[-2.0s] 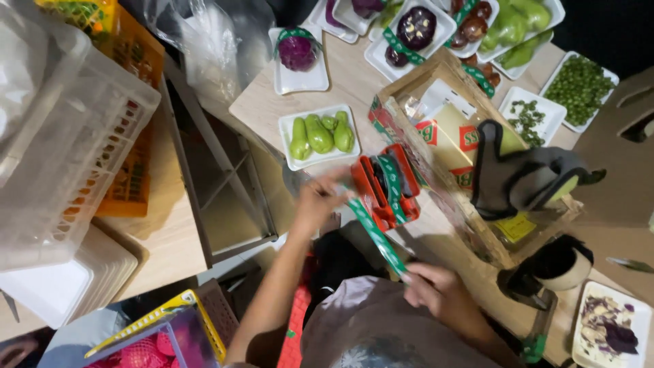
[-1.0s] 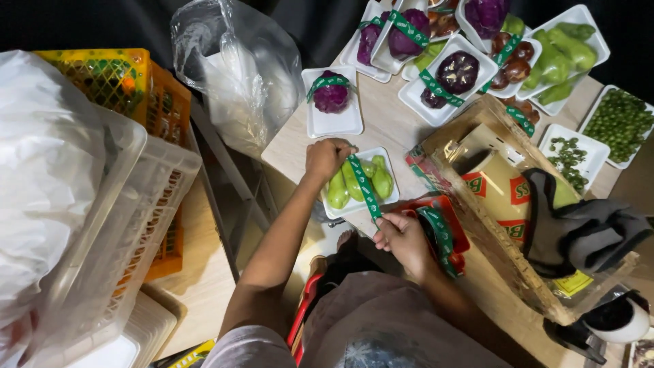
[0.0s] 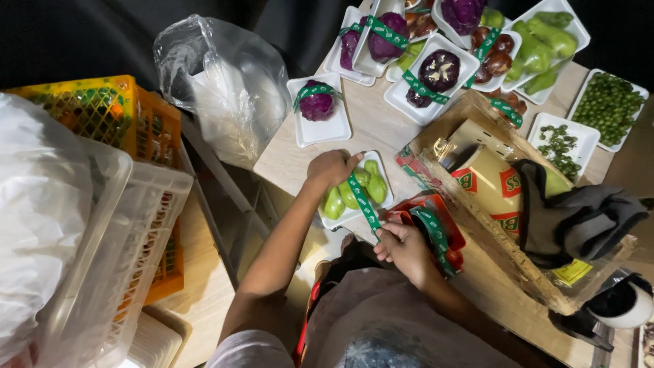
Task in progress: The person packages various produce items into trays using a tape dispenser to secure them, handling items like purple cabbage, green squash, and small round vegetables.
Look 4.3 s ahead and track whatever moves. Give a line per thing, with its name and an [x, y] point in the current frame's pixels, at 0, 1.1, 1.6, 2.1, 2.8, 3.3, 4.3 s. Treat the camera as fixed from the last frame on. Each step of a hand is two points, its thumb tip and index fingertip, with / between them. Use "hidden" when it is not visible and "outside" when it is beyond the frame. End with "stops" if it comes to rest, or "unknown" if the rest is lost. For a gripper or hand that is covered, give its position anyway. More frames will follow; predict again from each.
tray of small green squash: [354, 190] [364, 201] [328, 177] [324, 178] [330, 171] [333, 167] [321, 177]
tray of long green squash: [543, 43] [543, 43] [543, 43] [543, 43] [543, 41] [610, 14] [461, 138]
green printed tape strip: [363, 202] [353, 211] [326, 185] [325, 183] [329, 173] [331, 170] [322, 175]
left hand: [363, 155]/[352, 166] [375, 152]/[374, 183] [333, 138]/[327, 161] [334, 141]/[326, 148] [317, 170]/[322, 164] [323, 165]/[329, 160] [426, 119]/[462, 119]
right hand: [378, 232]/[373, 235] [369, 219]/[372, 221] [407, 197]/[403, 200] [559, 83]/[567, 86] [557, 41]/[560, 54] [621, 24]/outside [614, 228]/[606, 229]

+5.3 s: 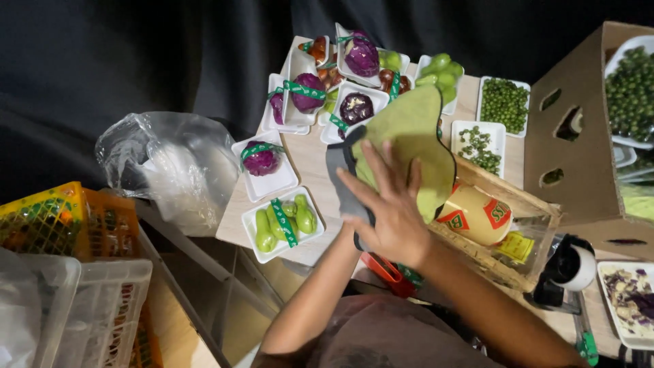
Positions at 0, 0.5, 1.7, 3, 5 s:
tray of long green squash: [378, 179] [380, 171] [370, 124] [355, 156] [433, 163]
green and gray cloth: [399, 158] [410, 133] [394, 154] [402, 147] [526, 238]
left hand: [354, 161]/[365, 153] [343, 165]/[356, 153] [353, 168]/[336, 157] [308, 171]/[318, 158] [408, 173]/[407, 170]
right hand: [343, 211]/[337, 170] [407, 127]/[408, 114] [362, 180]/[357, 148] [385, 103]/[388, 119] unknown

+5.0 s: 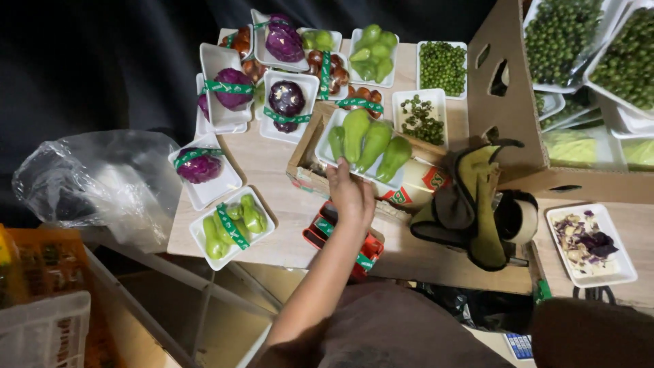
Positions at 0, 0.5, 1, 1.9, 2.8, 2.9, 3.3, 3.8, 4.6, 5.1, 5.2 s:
tray of long green squash: [364, 146] [377, 156] [381, 164] [380, 171] stops
green printed tape strip: hidden hidden hidden hidden [409, 296] [414, 299] [425, 301] [421, 310] [389, 170] stops
left hand: [341, 160]/[341, 157] [368, 181]/[355, 179] [378, 195]/[365, 190] [374, 279]/[360, 275] [379, 293]/[380, 287] [378, 286]/[375, 291] [384, 271]/[386, 285] [380, 277]/[384, 290] [377, 122]/[381, 117] [376, 114]/[379, 110] [376, 115]/[378, 111]

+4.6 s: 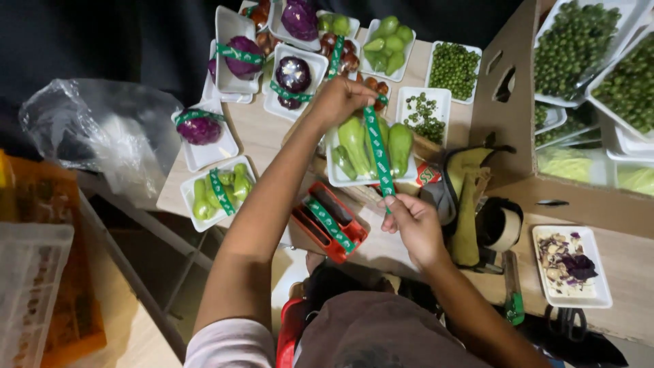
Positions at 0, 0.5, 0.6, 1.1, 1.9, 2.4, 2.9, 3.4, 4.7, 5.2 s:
tray of long green squash: [370, 150] [370, 150] [370, 150] [368, 157] [369, 157] [369, 158] [378, 158] [389, 199] [252, 145] [250, 149]
green printed tape strip: [378, 150] [376, 146] [376, 147] [375, 159] [372, 172] [372, 177] [370, 165] [376, 208] [259, 142] [250, 143]
left hand: [373, 102]/[378, 97] [374, 95]/[378, 91] [374, 96]/[377, 92] [373, 120]/[372, 118] [400, 132]/[376, 132] [399, 137]/[375, 136] [389, 120]/[374, 138] [383, 148]/[383, 166] [241, 124]/[226, 142] [360, 66]/[347, 52]
right hand: [390, 202]/[381, 205] [385, 195]/[376, 199] [386, 193]/[376, 197] [383, 197]/[374, 202] [375, 213]/[369, 215] [374, 215]/[369, 219] [382, 200]/[377, 214] [412, 191]/[408, 200] [404, 150]/[395, 167] [412, 64]/[409, 66]

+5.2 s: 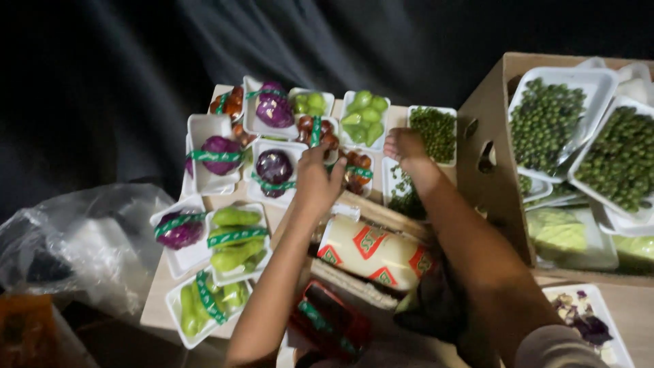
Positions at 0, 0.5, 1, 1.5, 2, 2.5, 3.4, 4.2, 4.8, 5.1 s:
tray of round green squash: [365, 119] [369, 122] [381, 116] [377, 146] [375, 218] [405, 274] [366, 236] [396, 287] [361, 249] [352, 241]
green and gray cloth: [437, 298] [437, 298] [437, 298] [437, 298] [471, 315] [418, 314] [414, 267] [471, 277] [408, 293] [391, 324]
left hand: [342, 160]/[326, 145] [372, 106]/[355, 110] [372, 95]/[350, 107] [342, 121]/[368, 130] [336, 212]/[355, 194] [379, 261]/[374, 230] [328, 251]/[344, 229] [415, 310]/[381, 256] [351, 261]/[319, 234] [340, 252]/[312, 231]
right hand: [391, 131]/[389, 133] [385, 120]/[391, 124] [385, 110]/[397, 118] [421, 207]/[439, 177] [505, 283]/[511, 266] [378, 290]/[376, 256] [393, 328]/[380, 318] [440, 264]/[424, 229] [395, 284]/[391, 253] [390, 333]/[388, 295]

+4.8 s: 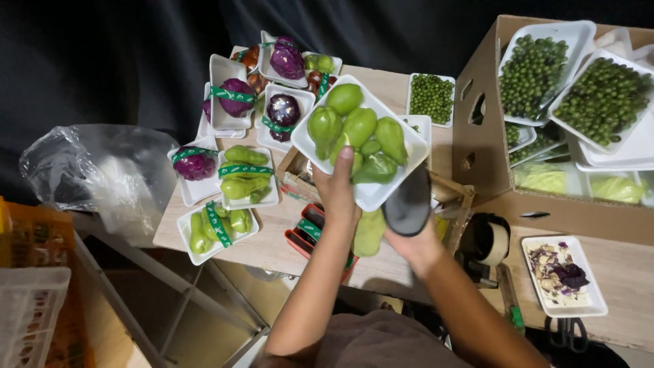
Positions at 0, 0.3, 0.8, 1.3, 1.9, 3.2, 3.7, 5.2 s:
tray of round green squash: [359, 141] [351, 138] [372, 187] [368, 185] [372, 192] [366, 188] stops
green and gray cloth: [399, 204] [382, 233] [448, 216] [446, 210] stops
green printed tape strip: hidden hidden hidden hidden hidden [356, 267] [388, 302] [403, 272]
left hand: [349, 143]/[323, 130] [341, 139]/[317, 131] [376, 177]/[357, 166] [356, 165]/[344, 165] [365, 148]/[364, 167] [364, 280]/[367, 262] [357, 266]/[369, 260] [379, 244]/[376, 242]
right hand: [388, 188]/[386, 164] [380, 227]/[380, 199] [465, 185]/[476, 180] [410, 238]/[405, 228] [365, 242]/[366, 231] [365, 279]/[366, 290] [427, 335]/[428, 354] [445, 318]/[439, 331]

